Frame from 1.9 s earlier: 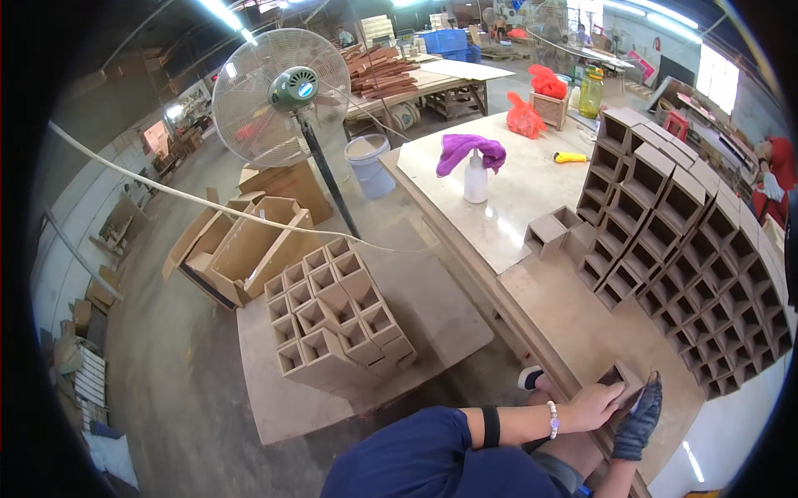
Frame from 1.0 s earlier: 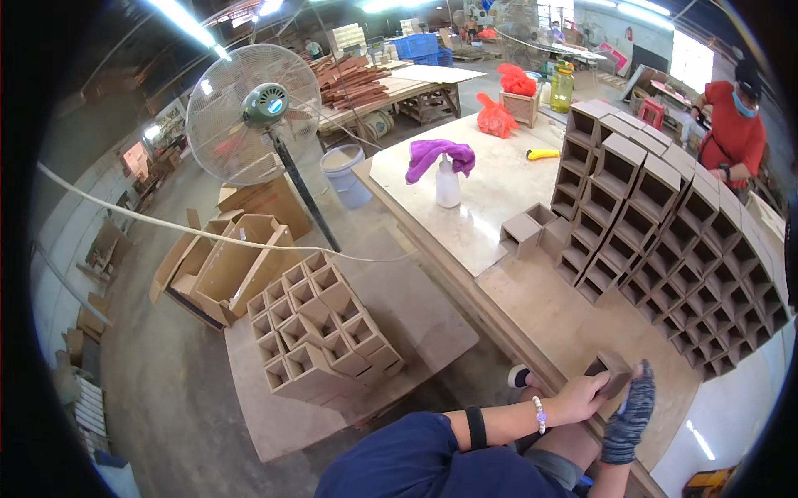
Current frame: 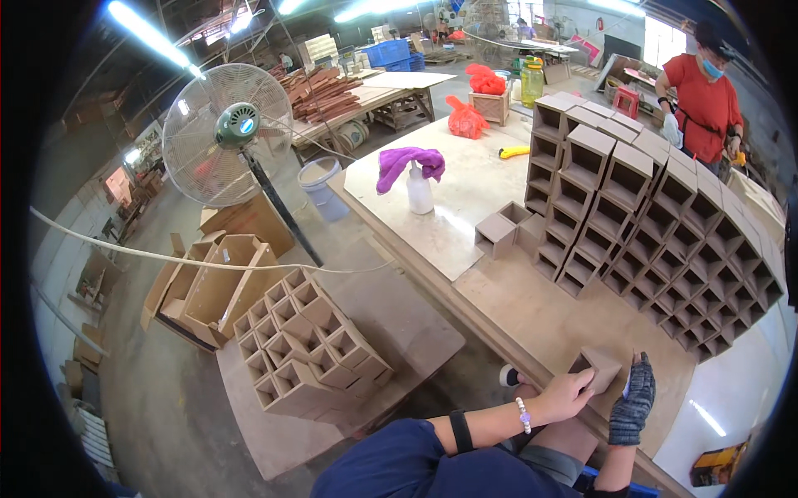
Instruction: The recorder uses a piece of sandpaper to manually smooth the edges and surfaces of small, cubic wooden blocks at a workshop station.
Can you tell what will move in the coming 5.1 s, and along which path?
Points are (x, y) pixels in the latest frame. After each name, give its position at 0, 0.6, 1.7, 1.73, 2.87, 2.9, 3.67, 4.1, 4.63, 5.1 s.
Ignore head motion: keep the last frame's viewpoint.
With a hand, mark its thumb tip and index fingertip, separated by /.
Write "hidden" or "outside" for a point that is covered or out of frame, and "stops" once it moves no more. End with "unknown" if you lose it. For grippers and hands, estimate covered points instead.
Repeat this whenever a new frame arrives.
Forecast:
small open wooden cube box: (596, 370) (575, 365) (594, 368) (596, 373) (595, 374) (594, 374) (592, 375) (586, 367) (571, 366) (590, 381)
piece of sandpaper: (630, 372) (591, 378) (613, 376) (621, 375) (628, 377) (625, 377) (614, 383) (645, 368) (586, 385) (629, 385)
right hand: (628, 379)/(632, 358) (602, 382)/(606, 358) (607, 380)/(613, 359) (617, 378)/(623, 359) (623, 377)/(631, 360) (620, 379)/(627, 361) (623, 383)/(630, 361) (642, 375)/(654, 349) (593, 390)/(600, 364) (629, 390)/(636, 364)

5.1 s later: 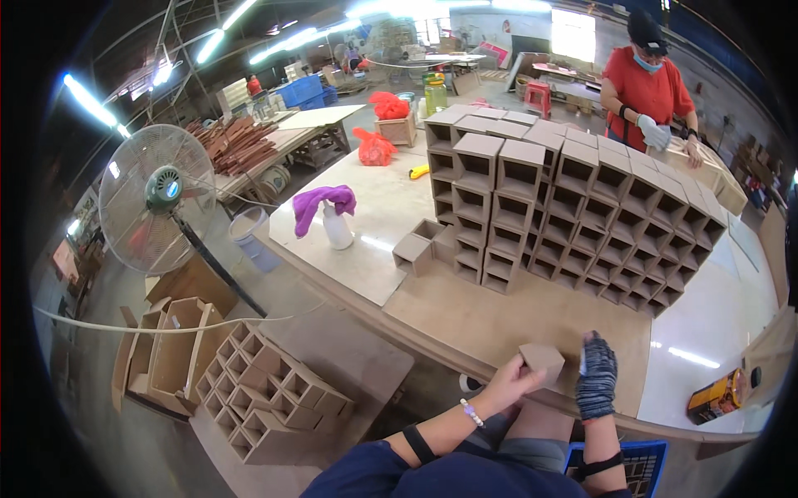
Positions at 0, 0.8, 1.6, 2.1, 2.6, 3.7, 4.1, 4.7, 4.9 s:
small open wooden cube box: (541, 365) (525, 352) (527, 346) (491, 351) (401, 302) (475, 322) (490, 341) (492, 369) (502, 374)
piece of sandpaper: (583, 357) (563, 357) (572, 352) (586, 353) (582, 317) (483, 352) (538, 343) (507, 373) (530, 356)
left hand: (536, 371)/(540, 355) (533, 378)/(534, 364) (515, 376)/(525, 363) (482, 338)/(484, 336) (368, 309)/(382, 289) (489, 356)/(487, 347) (483, 337)/(493, 333) (487, 340)/(502, 353) (486, 339)/(500, 353)
right hand: (586, 362)/(584, 337) (544, 372)/(537, 345) (572, 354)/(571, 328) (589, 364)/(593, 332) (587, 321)/(586, 309) (491, 362)/(479, 337) (543, 347)/(537, 320) (515, 385)/(502, 372) (525, 371)/(519, 354)

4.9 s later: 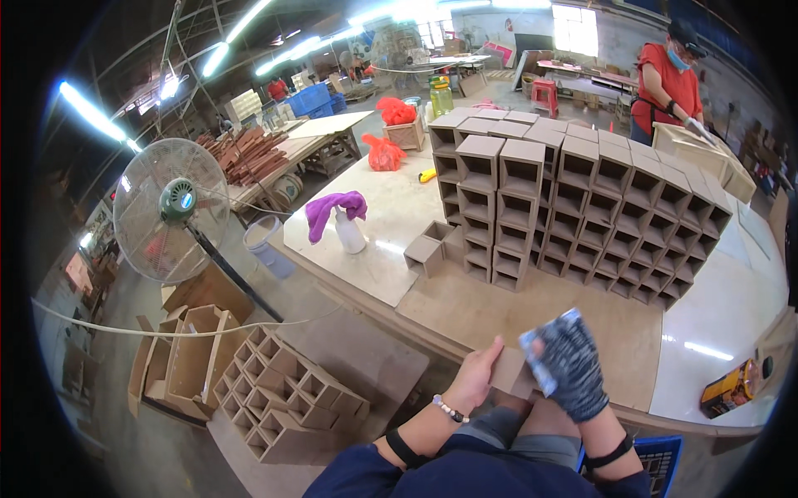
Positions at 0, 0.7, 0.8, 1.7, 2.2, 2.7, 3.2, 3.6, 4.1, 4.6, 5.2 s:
small open wooden cube box: (514, 371) (512, 372) (503, 364) (509, 365) (515, 354) (513, 354) (502, 348) (505, 352) (507, 348) (510, 356) (498, 347)
piece of sandpaper: (540, 352) (580, 326) (594, 310) (557, 343) (554, 344) (563, 337) (543, 351) (557, 338) (580, 336) (558, 344) (526, 362)
left hand: (497, 336)/(511, 351) (493, 337)/(505, 345) (482, 334)/(497, 337) (488, 351)/(505, 339) (495, 373)/(506, 348) (497, 376)/(505, 356) (489, 374)/(497, 349) (476, 356)/(495, 334) (474, 342)/(499, 331) (491, 368)/(502, 345) (492, 375)/(501, 352)
right hand: (536, 368)/(529, 351) (577, 339)/(573, 310) (594, 341)/(600, 302) (561, 349)/(556, 324) (554, 350)/(548, 327) (560, 343)/(559, 316) (545, 359)/(543, 330) (565, 359)/(561, 323) (573, 362)/(592, 318) (556, 348)/(553, 326) (533, 373)/(528, 343)

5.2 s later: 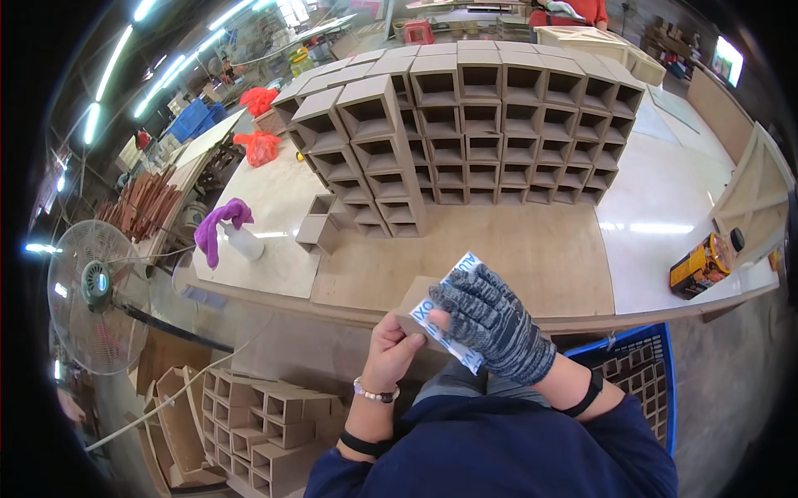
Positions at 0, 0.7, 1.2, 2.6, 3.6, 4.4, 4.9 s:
small open wooden cube box: (416, 305) (416, 304) (414, 290) (433, 310) (434, 330) (248, 416) (249, 416)
piece of sandpaper: (449, 314) (485, 283) (454, 303) (479, 271) (476, 278) (525, 266) (537, 272)
left hand: (421, 337)/(422, 310) (392, 328)/(396, 294) (398, 312)/(404, 287) (410, 339)/(416, 307) (427, 357)/(433, 345) (256, 420)/(254, 413) (259, 424)/(255, 416)
right hand: (463, 321)/(441, 294) (494, 287)/(477, 262) (462, 321)/(442, 305) (483, 278)/(468, 248) (494, 282)/(469, 256) (544, 286)/(523, 254) (554, 289)/(533, 263)

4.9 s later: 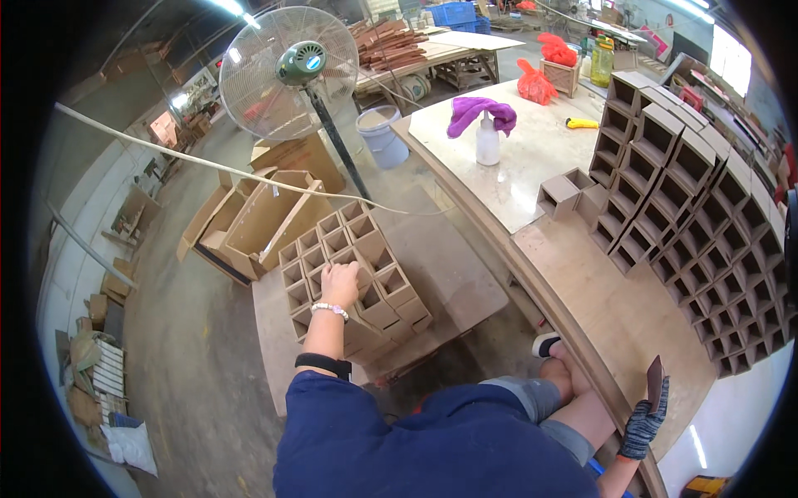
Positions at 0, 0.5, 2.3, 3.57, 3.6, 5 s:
piece of sandpaper: (655, 381) (653, 392) (641, 359) (638, 376) (643, 378) (627, 372)
small open wooden cube box: (559, 197) (559, 197) (617, 347) (620, 357) (621, 356) (613, 346)
left hand: (352, 280)/(355, 271) (371, 253)/(357, 238) (606, 373)/(613, 362) (610, 383)/(612, 373) (607, 382)/(612, 372) (613, 371)/(616, 363)
right hand: (650, 404)/(659, 372) (646, 406)/(658, 391) (637, 358)/(647, 338) (638, 376)/(647, 356) (636, 376)/(645, 356) (637, 370)/(654, 345)

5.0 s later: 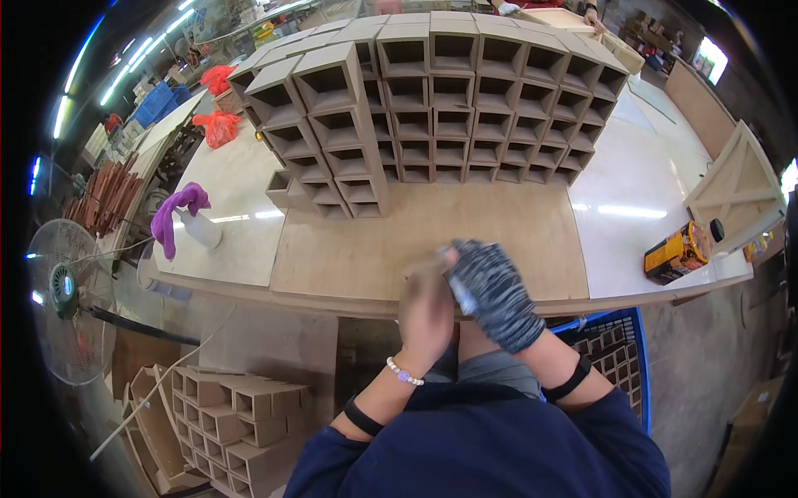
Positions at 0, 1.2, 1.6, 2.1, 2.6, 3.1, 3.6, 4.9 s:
piece of sandpaper: (460, 289) (498, 218) (466, 263) (449, 277) (436, 280) (462, 250) (446, 280) (451, 283)
small open wooden cube box: (426, 281) (425, 262) (432, 272) (427, 272) (411, 275) (429, 268) (416, 273) (419, 273)
left hand: (449, 298)/(445, 289) (434, 280)/(433, 260) (449, 296)/(442, 286) (446, 298)/(442, 282) (438, 289)/(433, 269) (440, 288)/(437, 265) (439, 298)/(434, 275) (442, 301)/(440, 288)
right hand: (468, 276)/(459, 245) (498, 245)/(505, 201) (466, 258)/(458, 237) (449, 272)/(440, 240) (440, 270)/(433, 238) (462, 252)/(456, 225) (454, 272)/(442, 244) (449, 286)/(435, 254)

